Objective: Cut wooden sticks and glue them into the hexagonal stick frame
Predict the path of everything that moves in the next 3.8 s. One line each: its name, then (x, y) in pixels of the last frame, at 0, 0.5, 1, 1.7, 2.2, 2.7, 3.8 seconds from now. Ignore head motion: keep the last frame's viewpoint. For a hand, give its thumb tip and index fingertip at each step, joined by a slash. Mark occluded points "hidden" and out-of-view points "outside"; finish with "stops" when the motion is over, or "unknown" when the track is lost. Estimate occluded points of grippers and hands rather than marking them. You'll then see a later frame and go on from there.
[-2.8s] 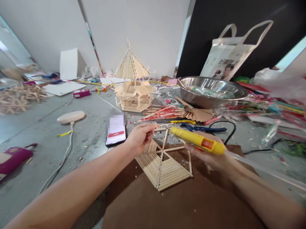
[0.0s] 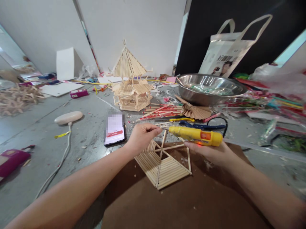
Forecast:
yellow hot glue gun: (197, 135) (230, 110) (221, 116) stops
short wooden stick: (163, 129) (164, 142) (165, 153) (164, 157) stops
left hand: (161, 130)/(161, 132) (165, 142)/(167, 143) (167, 151)/(166, 153) (166, 156)/(165, 157) stops
right hand: (186, 144)/(182, 138) (222, 113)/(220, 115) (219, 118)/(226, 126) (214, 122)/(225, 128) stops

